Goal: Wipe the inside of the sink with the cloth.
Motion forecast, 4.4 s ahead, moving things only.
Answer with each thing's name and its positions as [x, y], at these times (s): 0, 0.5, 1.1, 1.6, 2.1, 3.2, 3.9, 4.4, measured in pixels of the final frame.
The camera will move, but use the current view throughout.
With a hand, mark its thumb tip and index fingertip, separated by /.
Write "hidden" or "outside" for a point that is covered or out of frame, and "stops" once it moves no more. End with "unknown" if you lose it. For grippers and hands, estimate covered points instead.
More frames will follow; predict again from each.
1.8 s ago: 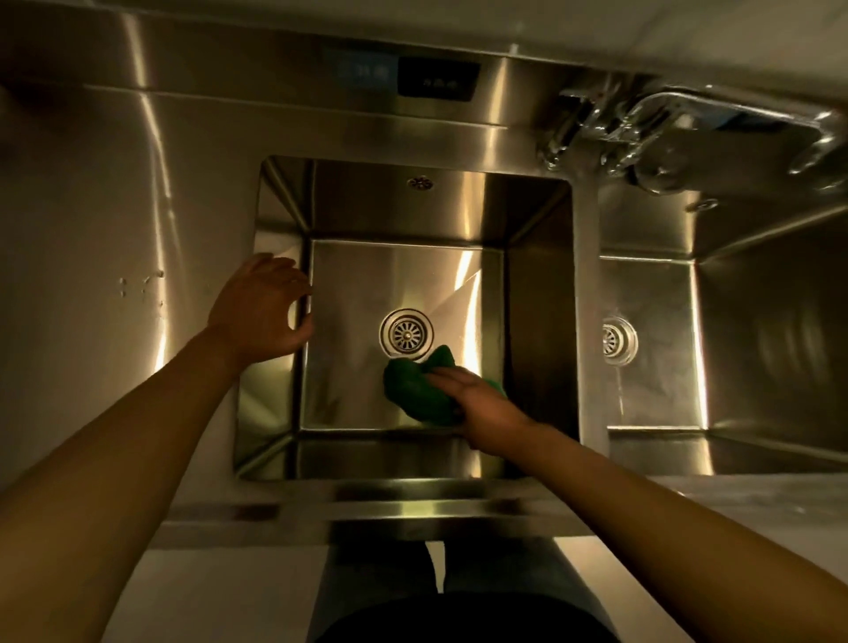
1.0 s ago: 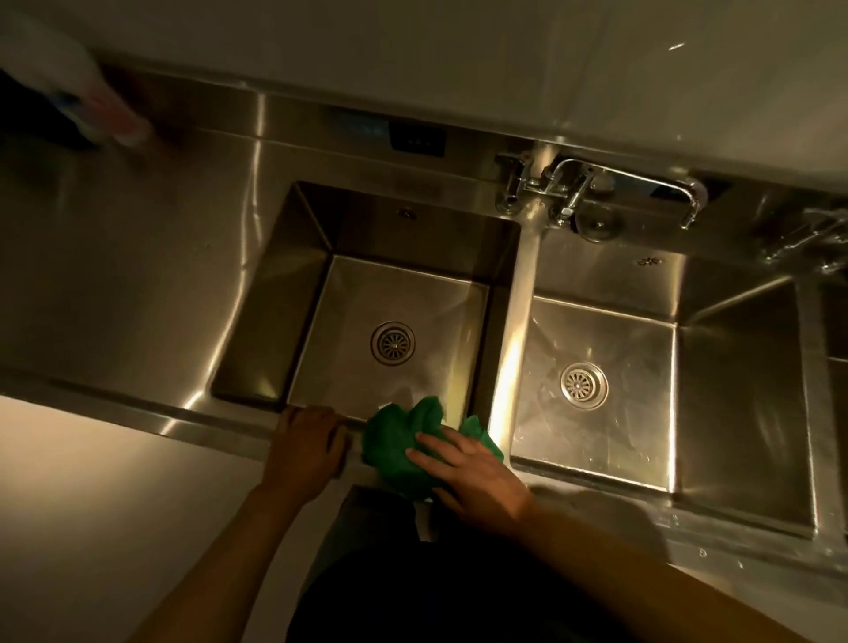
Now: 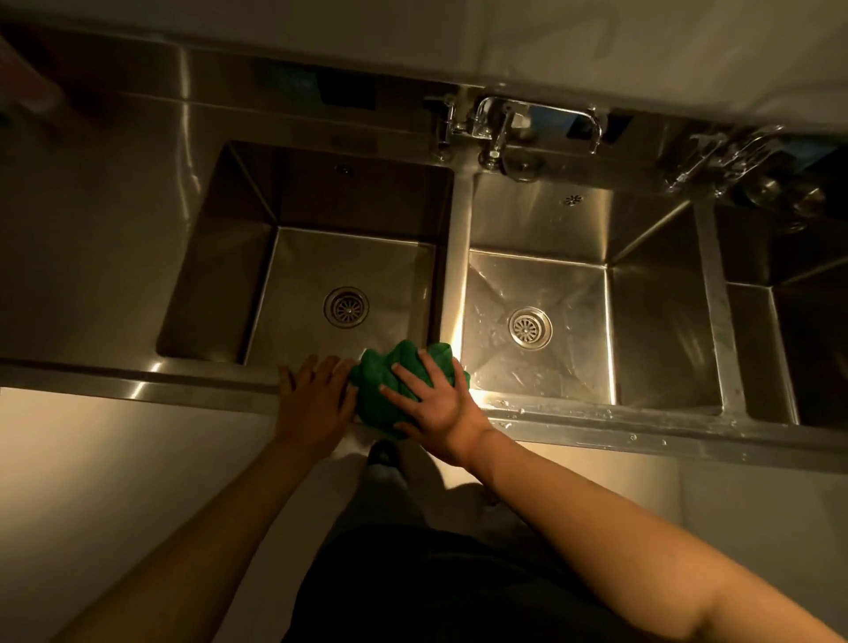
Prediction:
green cleaning cloth: [400, 383] [555, 404] [734, 418] [651, 410] [658, 412] [700, 287] [687, 215] [703, 311]
left hand: [352, 386]/[349, 366] [487, 416]/[455, 379] [585, 432]/[556, 391] [574, 425]/[556, 390] [603, 426]/[577, 393] [646, 378]/[628, 357] stops
right hand: [400, 422]/[387, 384] [584, 427]/[559, 403] [761, 466]/[730, 426] [646, 452]/[626, 417] [666, 450]/[647, 415] [702, 316]/[707, 289] [690, 232]/[695, 211] [714, 344]/[724, 313]

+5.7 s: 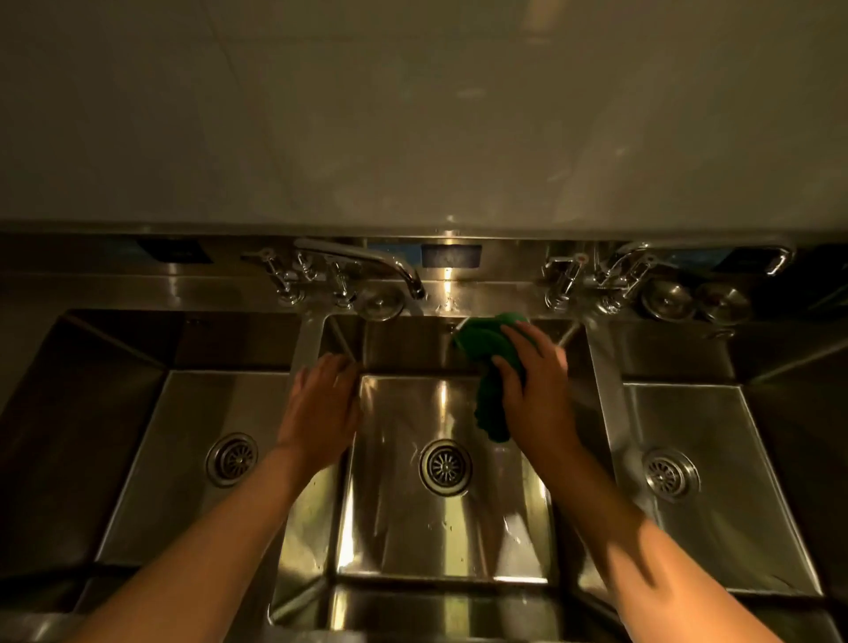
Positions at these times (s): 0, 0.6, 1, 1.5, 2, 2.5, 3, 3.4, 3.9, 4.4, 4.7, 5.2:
green cleaning cloth: [492, 361] [450, 282] [515, 297] [434, 387] [342, 365] [355, 397] [332, 430] [349, 373] [347, 483] [323, 476] [323, 522] [328, 581]
left hand: [356, 398]/[357, 369] [353, 403]/[341, 355] [353, 405]/[338, 355] [305, 384]/[304, 348] [308, 376]/[307, 345] [309, 379]/[315, 347] [310, 379]/[317, 347] [307, 378]/[315, 349] [307, 377]/[317, 347] [305, 378]/[316, 348] [306, 380]/[313, 350] [312, 524]/[326, 474]
right hand: [502, 359]/[503, 330] [433, 318]/[442, 290] [511, 325]/[520, 299] [438, 386]/[438, 374] [327, 382]/[338, 363] [341, 406]/[351, 395] [309, 447]/[324, 421] [335, 386]/[345, 373] [331, 486]/[341, 472] [307, 517]/[316, 474] [344, 559]/[330, 522] [348, 596]/[337, 592]

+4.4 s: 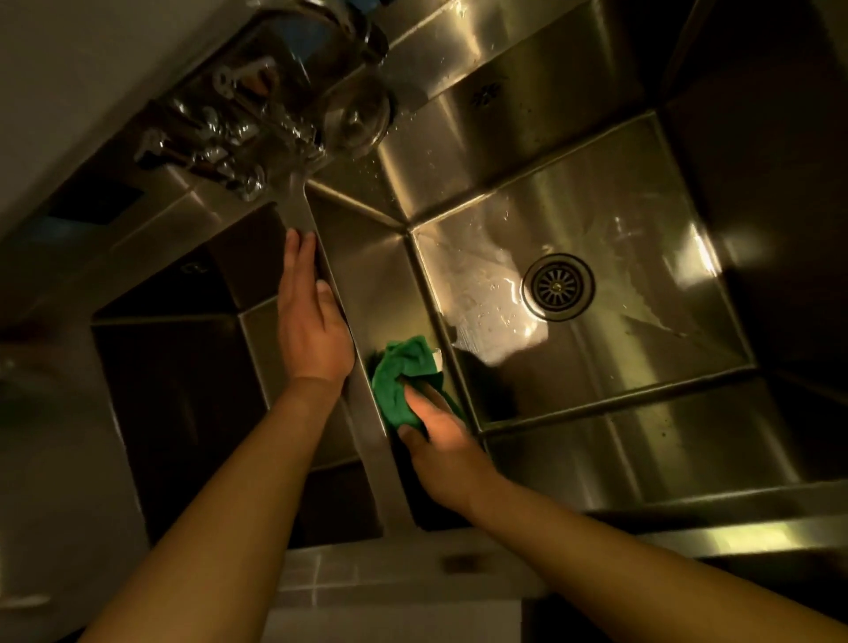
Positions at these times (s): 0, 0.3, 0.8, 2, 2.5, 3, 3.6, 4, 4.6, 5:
green cleaning cloth: [405, 378] [427, 427] [461, 483] [510, 429] [482, 461] [547, 413] [621, 455] [561, 426] [667, 406] [628, 437]
left hand: [319, 281]/[309, 236] [321, 283]/[309, 240] [413, 442]/[399, 385] [468, 505]/[450, 463] [470, 499]/[433, 446] [539, 469]/[518, 435] [551, 457]/[549, 457] [555, 447]/[544, 439] [558, 445]/[548, 441] [551, 447]/[556, 471]
right hand: [408, 427]/[397, 378] [468, 458]/[438, 422] [489, 498]/[477, 485] [518, 458]/[505, 429] [469, 495]/[449, 471] [562, 434]/[549, 418] [669, 478]/[620, 447] [589, 447]/[569, 431] [667, 434]/[648, 409] [644, 472]/[600, 436]

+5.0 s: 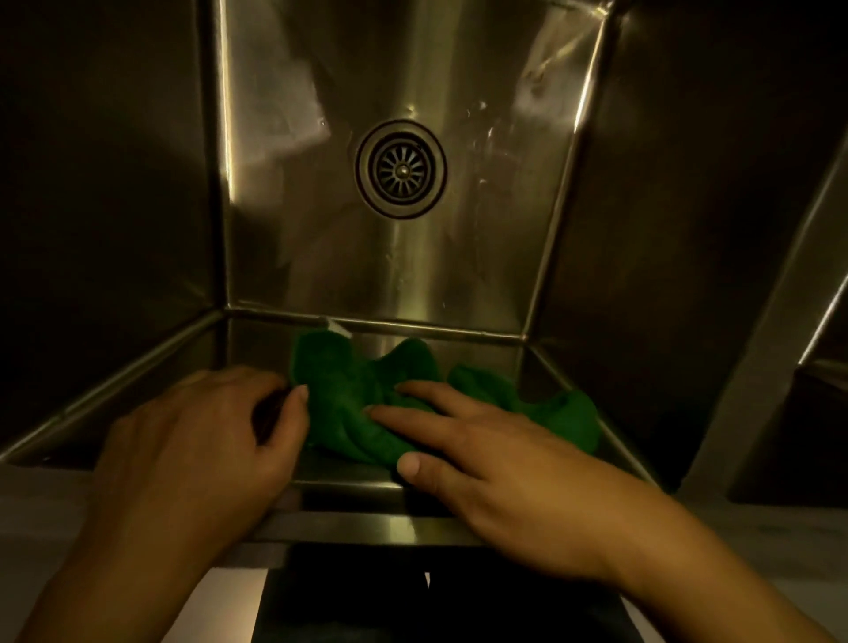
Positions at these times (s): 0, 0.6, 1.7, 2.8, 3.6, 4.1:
green cleaning cloth: [398, 400] [445, 353] [608, 152] [617, 60] outside outside
left hand: [296, 380]/[293, 405] [417, 404]/[388, 407] [519, 422]/[480, 407] [525, 403]/[496, 377] outside [121, 71]/[125, 30]
right hand: [396, 451]/[365, 386] [460, 378]/[425, 357] [597, 219]/[566, 200] [607, 130]/[586, 93] outside outside

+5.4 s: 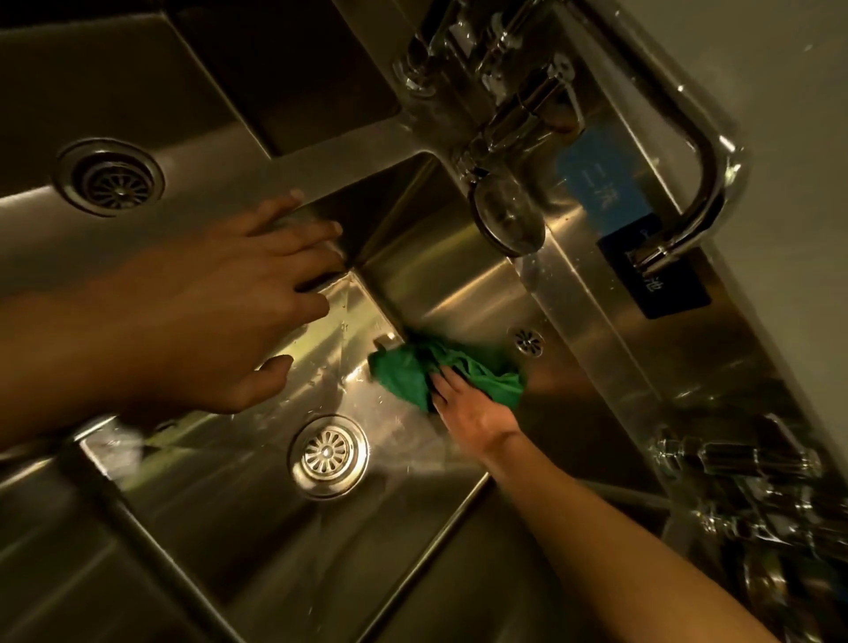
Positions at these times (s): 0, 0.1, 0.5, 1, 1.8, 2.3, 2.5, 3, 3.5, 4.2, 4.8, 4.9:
green cleaning cloth: [440, 373] [463, 408] [514, 463] [354, 336] [356, 347] [191, 480] [182, 461] [353, 334] [422, 452] [265, 522] [212, 510] [241, 536]
left hand: [293, 366]/[310, 309] [291, 368]/[311, 311] [282, 376]/[305, 319] [265, 308]/[328, 260] [262, 327]/[334, 261] [251, 331]/[304, 294] [251, 331]/[297, 299] [246, 334]/[282, 305] [240, 363]/[293, 336] [240, 376]/[286, 347] [244, 366]/[268, 340] [244, 369]/[268, 340]
right hand: [442, 407]/[424, 378] [469, 442]/[453, 420] [500, 477]/[500, 466] [366, 398]/[391, 347] [319, 362]/[349, 328] [124, 513]/[139, 444] [155, 501]/[155, 443] [335, 349]/[357, 317] [400, 464]/[430, 440] [235, 572]/[258, 501] [184, 551]/[190, 485] [225, 580]/[227, 512]

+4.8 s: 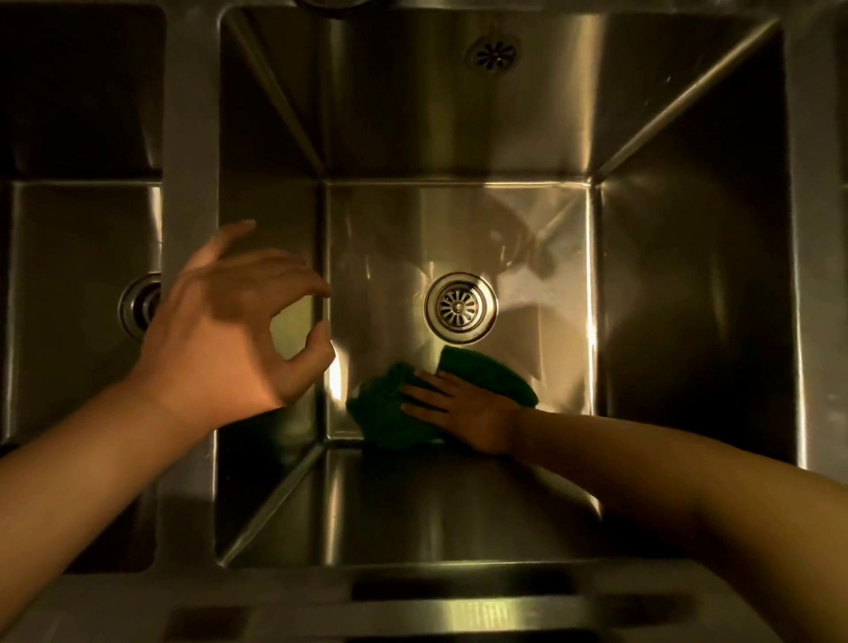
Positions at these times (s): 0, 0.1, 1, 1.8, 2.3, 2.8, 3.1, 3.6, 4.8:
green cleaning cloth: [431, 398] [461, 394] [497, 227] [418, 403] [545, 296] [535, 221] [453, 227] [387, 328] [733, 621]
left hand: [323, 321]/[319, 292] [325, 322]/[320, 292] [324, 321]/[321, 296] [321, 319]/[318, 303] [323, 320]/[319, 309] [323, 319]/[318, 308] [325, 319]/[320, 310] [313, 315]/[308, 317] [479, 532]/[499, 538]
right hand: [441, 426]/[404, 399] [479, 418]/[438, 391] [487, 240]/[494, 206] [434, 429]/[395, 401] [541, 336]/[549, 294] [509, 247]/[533, 207] [438, 253]/[449, 209] [371, 359]/[343, 329] outside/[674, 583]

